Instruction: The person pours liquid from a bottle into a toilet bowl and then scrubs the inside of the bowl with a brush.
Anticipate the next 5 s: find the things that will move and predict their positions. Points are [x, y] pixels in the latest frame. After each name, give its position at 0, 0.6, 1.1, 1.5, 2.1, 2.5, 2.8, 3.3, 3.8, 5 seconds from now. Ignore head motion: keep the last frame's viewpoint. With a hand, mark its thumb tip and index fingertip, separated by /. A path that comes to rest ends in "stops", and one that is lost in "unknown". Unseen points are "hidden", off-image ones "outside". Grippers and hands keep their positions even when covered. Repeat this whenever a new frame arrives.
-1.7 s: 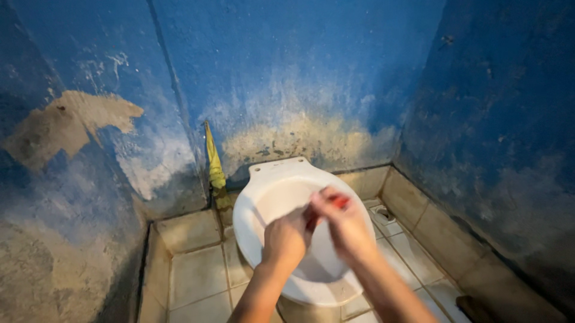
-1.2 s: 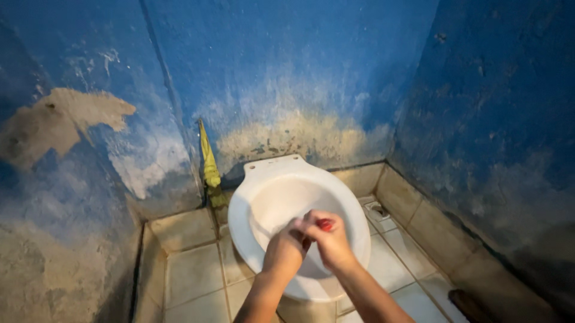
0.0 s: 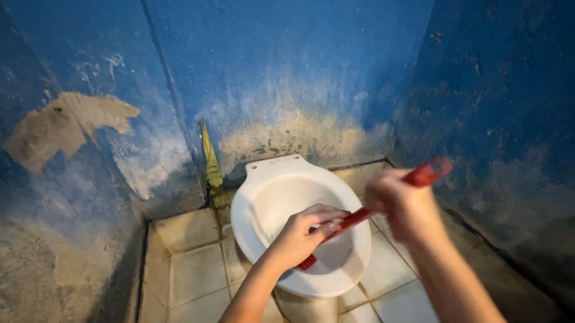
red toilet brush: [346, 223] [337, 228] [324, 233] [341, 233] [310, 253] [356, 215] [331, 221] [358, 199] [317, 232] [331, 237]
left hand: [335, 226]/[342, 216] [330, 235]/[337, 224] [322, 241]/[330, 233] [335, 236]/[334, 227] [312, 253]/[314, 246] [367, 218]/[357, 215] [338, 222]/[334, 223] [357, 203]/[346, 207] [316, 232]/[316, 234] [342, 241]/[333, 236]
right hand: [378, 188]/[383, 195] [362, 199]/[365, 208] [334, 222]/[334, 229] [338, 224]/[345, 237] [306, 245]/[308, 252] [354, 180]/[365, 199] [332, 195]/[343, 210] [357, 157]/[360, 172] [317, 213]/[323, 228] [367, 210]/[355, 220]

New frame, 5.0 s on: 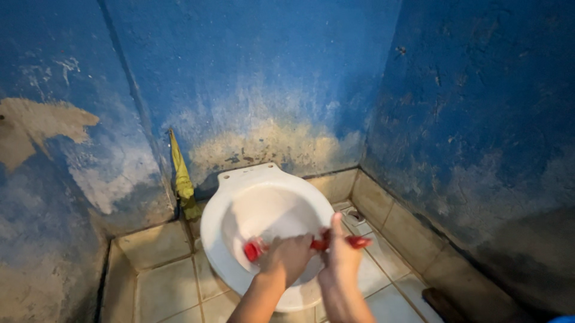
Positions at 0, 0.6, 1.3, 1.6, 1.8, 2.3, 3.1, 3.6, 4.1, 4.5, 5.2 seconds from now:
red toilet brush: [304, 246] [298, 258] [301, 244] [302, 232] [323, 204] [276, 244] [295, 182] [273, 227] [274, 192] [264, 229] [267, 227]
left hand: [315, 250]/[306, 245] [305, 268]/[303, 260] [309, 251]/[308, 245] [305, 238]/[309, 230] [319, 217]/[325, 206] [280, 244]/[280, 242] [289, 192]/[307, 178] [274, 233]/[282, 225] [276, 198]/[281, 198] [272, 228]/[272, 231] [269, 220]/[281, 233]
right hand: [339, 217]/[328, 228] [334, 239]/[321, 244] [340, 228]/[325, 236] [352, 215]/[339, 221] [393, 191]/[373, 206] [273, 245]/[282, 246] [308, 173]/[304, 187] [269, 233]/[268, 229] [282, 193]/[275, 183] [266, 234]/[262, 217] [270, 226]/[268, 213]

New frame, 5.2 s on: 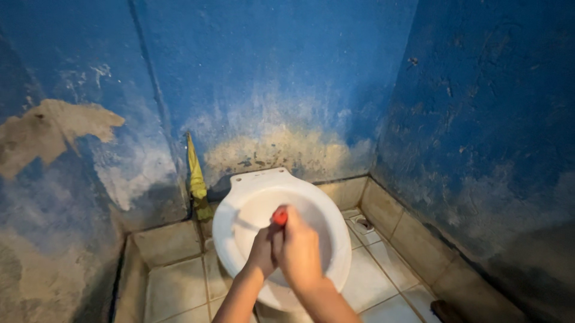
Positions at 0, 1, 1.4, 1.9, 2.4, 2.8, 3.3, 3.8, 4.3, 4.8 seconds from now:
red toilet brush: [277, 226] [293, 237] [297, 223] [322, 227] [334, 217] [364, 210] [306, 249] [290, 238] [298, 242] [313, 228]
left hand: [279, 220]/[289, 233] [297, 239]/[298, 239] [304, 221]/[307, 224] [319, 230]/[321, 223] [336, 216]/[339, 207] [367, 213]/[368, 202] [306, 252]/[309, 241] [289, 244]/[291, 232] [297, 254]/[303, 237] [317, 245]/[315, 224]
right hand: [280, 224]/[278, 212] [291, 230]/[295, 221] [300, 205]/[304, 198] [324, 203]/[336, 191] [341, 190]/[359, 177] [384, 187]/[399, 177] [314, 238]/[321, 230] [284, 229]/[294, 221] [299, 227]/[306, 239] [321, 199]/[326, 213]

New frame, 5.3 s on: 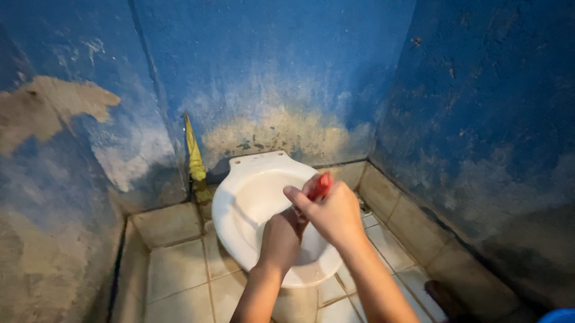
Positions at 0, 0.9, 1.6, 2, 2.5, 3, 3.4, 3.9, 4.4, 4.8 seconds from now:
red toilet brush: [304, 215] [309, 206] [300, 212] [315, 208] [301, 229] [287, 241] [286, 240] [282, 242] [316, 225] [289, 236]
left hand: [307, 215]/[307, 212] [309, 213]/[308, 212] [297, 214]/[299, 216] [309, 212]/[309, 214] [306, 229]/[307, 227] [290, 243]/[290, 240] [291, 245]/[290, 239] [284, 248]/[284, 241] [309, 232]/[306, 230] [290, 236]/[288, 238]
right hand: [294, 194]/[308, 208] [304, 167]/[307, 190] [294, 184]/[308, 197] [321, 172]/[321, 194] [314, 203]/[314, 218] [288, 230]/[287, 244] [286, 235]/[282, 240] [275, 258]/[282, 260] [309, 213]/[306, 221] [284, 228]/[290, 236]

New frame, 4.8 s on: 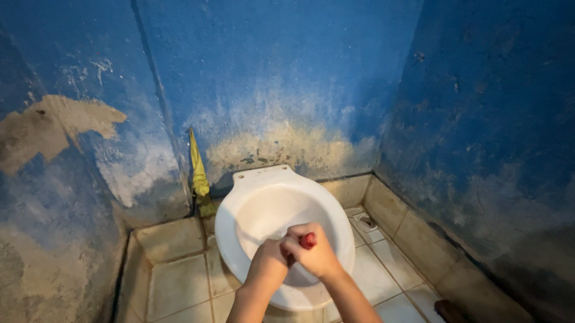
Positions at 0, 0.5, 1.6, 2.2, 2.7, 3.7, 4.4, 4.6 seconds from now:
red toilet brush: [292, 254] [325, 237] [287, 262] [295, 261] [310, 246] [309, 241] [305, 239] [307, 223]
left hand: [293, 254]/[290, 255] [320, 245]/[310, 242] [286, 261]/[290, 259] [292, 265]/[302, 256] [293, 254]/[300, 239] [258, 243]/[263, 234] [255, 240]/[260, 232] [255, 240]/[260, 232]
right hand: [287, 245]/[293, 255] [317, 220]/[326, 232] [281, 268]/[290, 258] [311, 268]/[297, 268] [317, 236]/[311, 239] [341, 223]/[331, 229] [344, 223]/[331, 228] [360, 212]/[345, 216]

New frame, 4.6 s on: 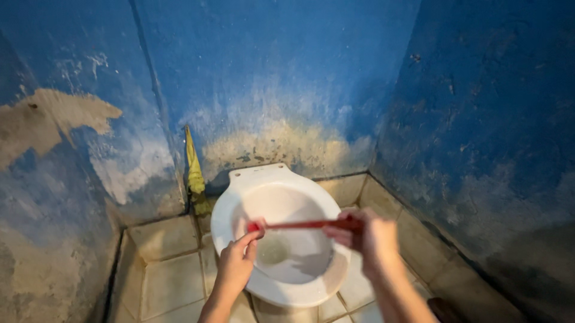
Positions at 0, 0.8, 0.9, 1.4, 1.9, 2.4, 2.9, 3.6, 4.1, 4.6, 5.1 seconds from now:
red toilet brush: [307, 225] [319, 217] [320, 219] [300, 254] [293, 264] [312, 221] [305, 220] [280, 229] [284, 223] [300, 217] [314, 212]
left hand: [255, 242]/[260, 233] [270, 242]/[274, 230] [275, 239]/[281, 227] [291, 268]/[304, 252] [260, 250]/[270, 241] [241, 233]/[251, 225] [243, 237]/[251, 227] [249, 230]/[254, 220] [278, 228]/[284, 213] [274, 240]/[282, 228] [244, 236]/[242, 235]
right hand: [361, 214]/[345, 218] [376, 213]/[363, 216] [379, 211]/[366, 215] [338, 242]/[330, 243] [306, 267]/[298, 267] [332, 233]/[323, 236] [317, 252]/[310, 229] [319, 275]/[304, 243] [323, 271]/[308, 238] [332, 262]/[317, 233] [336, 259]/[321, 229]

